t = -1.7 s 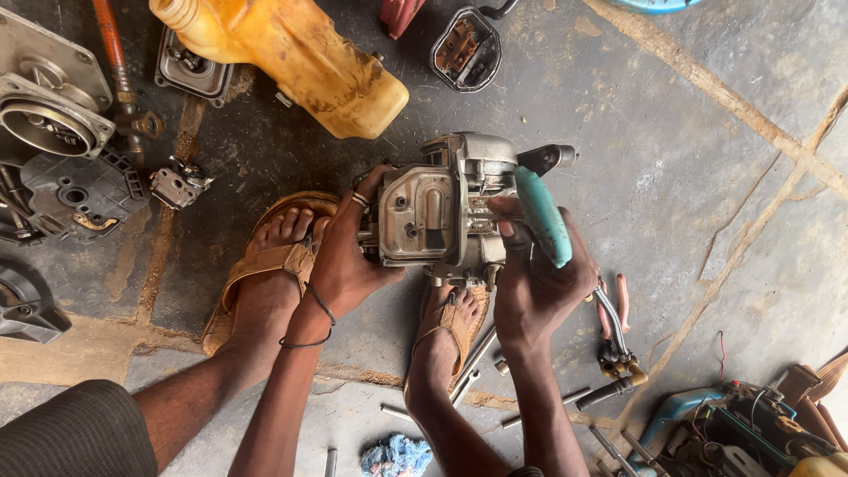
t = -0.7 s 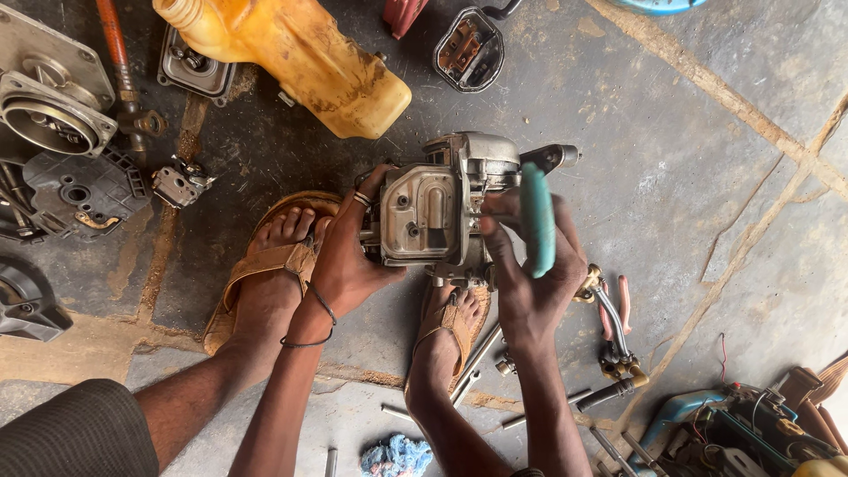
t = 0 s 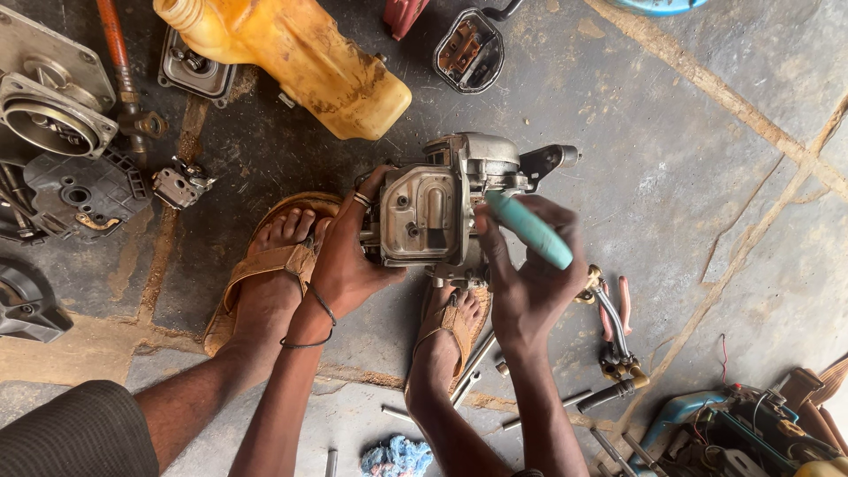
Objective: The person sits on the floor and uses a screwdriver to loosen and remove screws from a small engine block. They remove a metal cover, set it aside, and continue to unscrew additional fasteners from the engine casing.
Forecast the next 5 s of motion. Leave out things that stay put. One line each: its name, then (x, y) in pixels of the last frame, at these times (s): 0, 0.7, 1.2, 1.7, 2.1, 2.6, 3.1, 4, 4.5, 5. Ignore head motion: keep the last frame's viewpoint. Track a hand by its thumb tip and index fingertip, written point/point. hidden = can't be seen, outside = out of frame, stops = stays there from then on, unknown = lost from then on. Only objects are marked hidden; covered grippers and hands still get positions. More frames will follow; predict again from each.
teal T-handle screwdriver: (526, 228) (545, 171) (661, 214) (351, 179) (49, 226) (191, 139) (610, 221) (570, 231) (543, 226) (556, 203)
small metal engine block: (452, 212) (449, 211) (457, 200) (485, 214) (463, 194) (495, 209) (489, 216) (476, 211) stops
left hand: (415, 261)/(383, 166) (415, 262)/(378, 167) (421, 252)/(388, 155) (450, 273)/(417, 178) (451, 241)/(414, 154) (460, 249)/(437, 176) (456, 268)/(438, 175) (436, 263)/(410, 164) (440, 261)/(411, 161) (442, 259)/(410, 162)
right hand: (487, 226)/(519, 200) (481, 228)/(481, 201) (481, 218)/(499, 195) (216, 243)/(207, 221) outside (66, 166)/(56, 150) (533, 288)/(546, 209) (610, 234)/(580, 224) (578, 220)/(543, 216) (598, 187)/(560, 175)

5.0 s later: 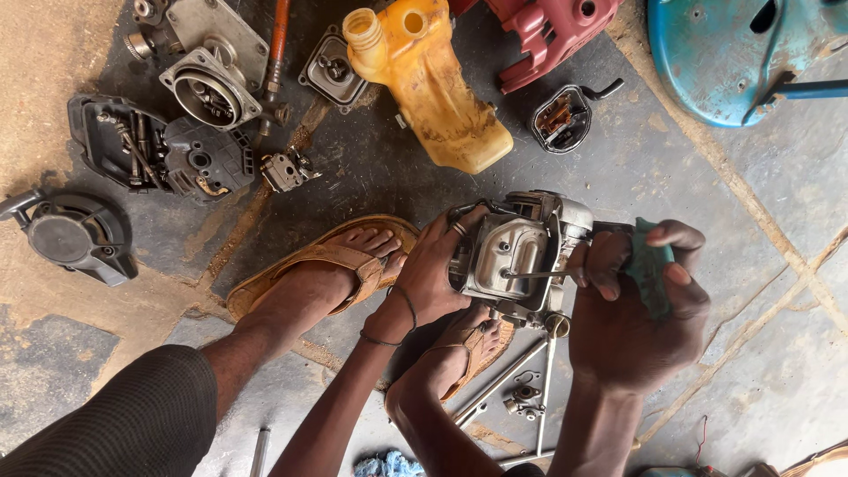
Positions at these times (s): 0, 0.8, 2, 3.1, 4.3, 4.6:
teal T-handle screwdriver: (639, 270) (563, 287) (557, 304) (584, 312) (517, 370) (514, 375)
small metal engine block: (522, 258) (521, 257) (509, 252) (505, 281) (508, 325) (499, 328)
left hand: (483, 294)/(483, 204) (471, 294)/(481, 206) (460, 293)/(477, 204) (457, 304)/(493, 219) (478, 338)/(513, 308) (492, 339)/(501, 328)
right hand: (678, 266)/(648, 250) (595, 280)/(593, 258) (527, 289)/(532, 296) (573, 320)/(604, 278) (512, 417)/(498, 401) (528, 473)/(472, 451)

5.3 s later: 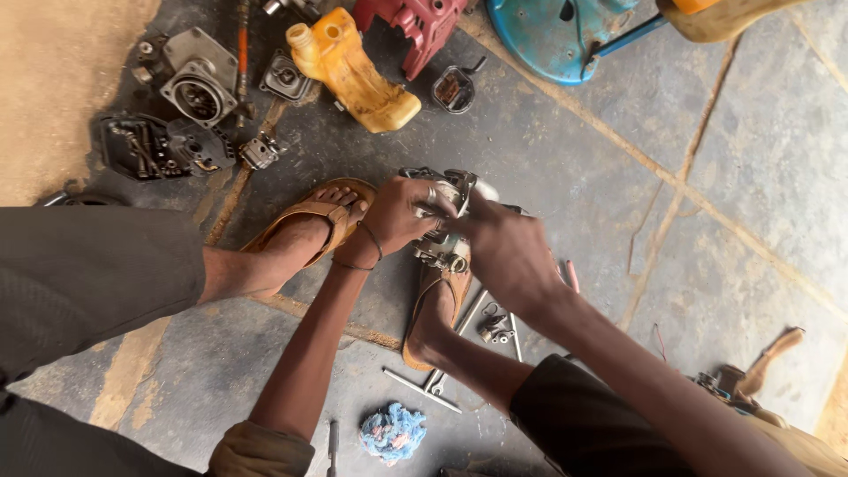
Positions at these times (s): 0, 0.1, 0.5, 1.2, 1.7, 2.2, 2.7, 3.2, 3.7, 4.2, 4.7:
left hand: (442, 220)/(450, 211) (443, 226)/(450, 216) (454, 225)/(450, 212) (439, 220)/(452, 214) (451, 222)/(448, 210) (448, 223)/(448, 220) (465, 223)/(449, 202) (440, 222)/(446, 221) (459, 230)/(448, 216) (447, 230)/(458, 222) (455, 226)/(456, 216)
right hand: (483, 234)/(445, 218) (477, 240)/(441, 232) (470, 220)/(492, 196) (470, 232)/(440, 234) (490, 204)/(493, 182) (488, 223)/(457, 210) (482, 213)/(499, 194) (481, 231)/(461, 236) (469, 227)/(452, 191) (484, 227)/(463, 235) (474, 244)/(469, 188)

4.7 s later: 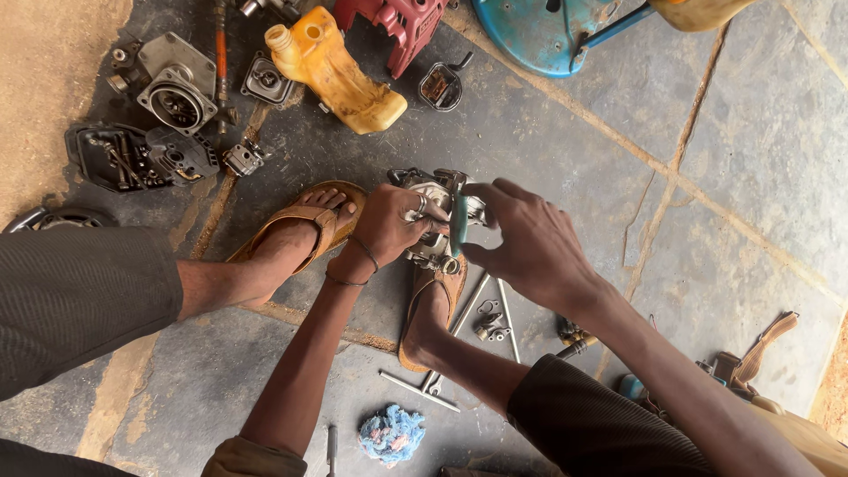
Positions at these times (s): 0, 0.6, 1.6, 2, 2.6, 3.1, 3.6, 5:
teal T-handle screwdriver: (457, 223) (440, 214) (441, 227) (448, 225) (446, 227) (453, 236) (463, 227) (470, 202)
left hand: (445, 226)/(445, 216) (450, 232)/(436, 215) (459, 234)/(444, 217) (429, 229)/(440, 222) (437, 233)/(437, 219) (449, 240)/(451, 227) (447, 245)/(440, 204) (430, 272)/(418, 188)
right hand: (463, 244)/(456, 188) (470, 232)/(445, 240) (460, 210)/(486, 222) (449, 236)/(481, 230) (474, 222)/(448, 234) (469, 232)/(484, 216) (441, 259)/(443, 198) (465, 206)/(470, 204)

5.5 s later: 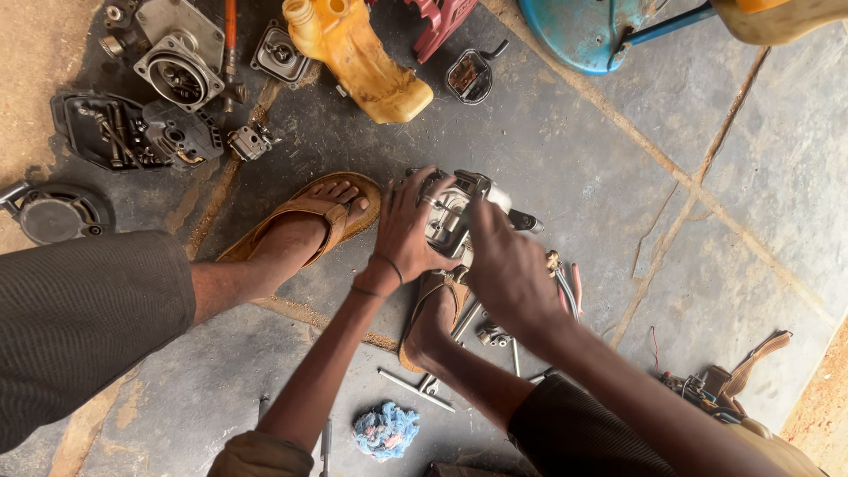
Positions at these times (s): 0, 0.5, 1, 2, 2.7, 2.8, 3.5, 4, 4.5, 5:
teal T-handle screwdriver: (458, 212) (454, 208) (450, 202) (444, 196) (446, 186) (445, 185) hidden hidden hidden hidden
small metal engine block: (454, 220) (452, 217) (451, 212) (456, 194) (462, 190) (460, 188) (466, 187) (448, 207) (457, 212) (479, 225)
left hand: (459, 265)/(449, 177) (463, 249)/(429, 183) (462, 247)/(429, 180) (450, 224)/(426, 175) (444, 213)/(432, 170) (448, 217)/(433, 170) (452, 216)/(437, 171) (463, 240)/(450, 166) (472, 222)/(438, 155) (473, 214)/(454, 167)
right hand: (491, 246)/(479, 207) (490, 250)/(468, 214) (466, 202)/(464, 210) (451, 226)/(463, 231) (453, 222)/(456, 216) (448, 216)/(458, 215) (436, 208)/(441, 206) (485, 166)/(475, 175) (484, 129)/(499, 117) (501, 109)/(489, 128)

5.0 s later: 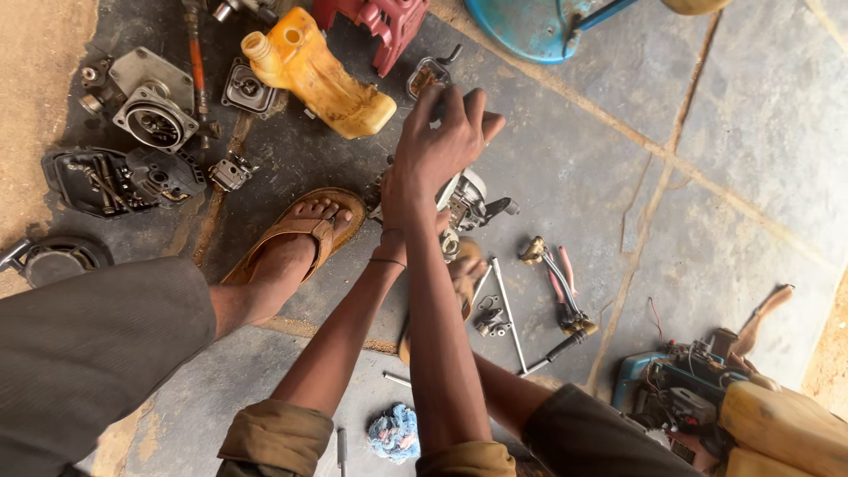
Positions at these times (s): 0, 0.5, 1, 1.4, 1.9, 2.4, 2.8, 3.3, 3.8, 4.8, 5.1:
teal T-handle screwdriver: hidden hidden (439, 111) (433, 111) (447, 132) (447, 153) (448, 161) (446, 159) (429, 146) (454, 167) (431, 200)
small metal engine block: (453, 205) (455, 200) (424, 194) (434, 182) (425, 182) (426, 210) (424, 208) (421, 212) (420, 204) (420, 221) (411, 229)
left hand: (446, 196)/(420, 155) (440, 188)/(421, 151) (448, 192)/(404, 139) (442, 190)/(406, 132) (436, 199)/(396, 136) (435, 179)/(442, 172) (440, 164)/(439, 158) (432, 165)/(433, 158) (417, 158)/(426, 149) (442, 200)/(439, 182) (431, 222)/(419, 197)
right hand: (437, 85)/(432, 105) (425, 96)/(435, 110) (419, 92)/(425, 111) (447, 93)/(471, 120) (434, 146)/(455, 141) (446, 205)/(417, 175) (452, 159)/(438, 155) (438, 174)/(472, 157) (454, 170)/(442, 176) (433, 179)/(464, 143) (432, 215)/(429, 208)

